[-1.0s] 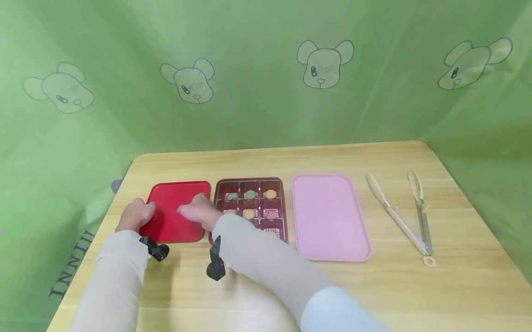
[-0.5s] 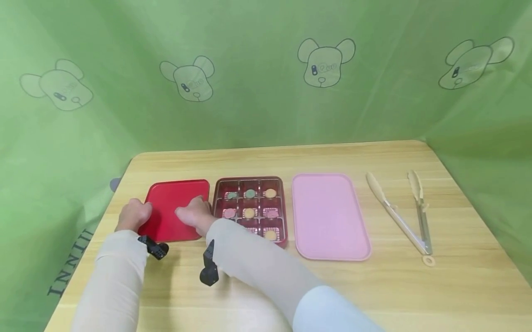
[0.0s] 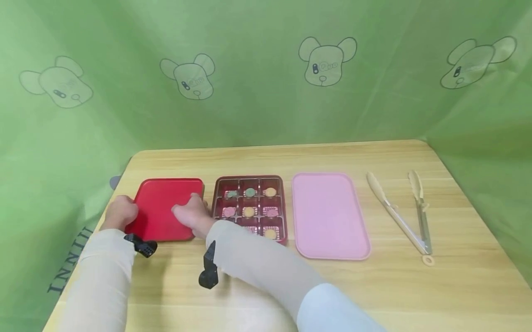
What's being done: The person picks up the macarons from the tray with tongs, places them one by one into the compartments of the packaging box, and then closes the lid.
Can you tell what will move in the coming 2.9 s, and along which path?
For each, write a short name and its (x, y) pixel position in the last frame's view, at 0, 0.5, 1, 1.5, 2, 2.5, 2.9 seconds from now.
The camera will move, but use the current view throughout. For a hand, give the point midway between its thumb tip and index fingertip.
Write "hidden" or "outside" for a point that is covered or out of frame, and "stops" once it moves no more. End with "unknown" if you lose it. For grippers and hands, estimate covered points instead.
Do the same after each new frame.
red square box lid: (165, 209) (157, 202) (169, 177) (201, 165) (229, 162) (240, 161) (247, 168)
right hand: (199, 200) (200, 192) (217, 168) (248, 154) (278, 153) (296, 155) (300, 163)

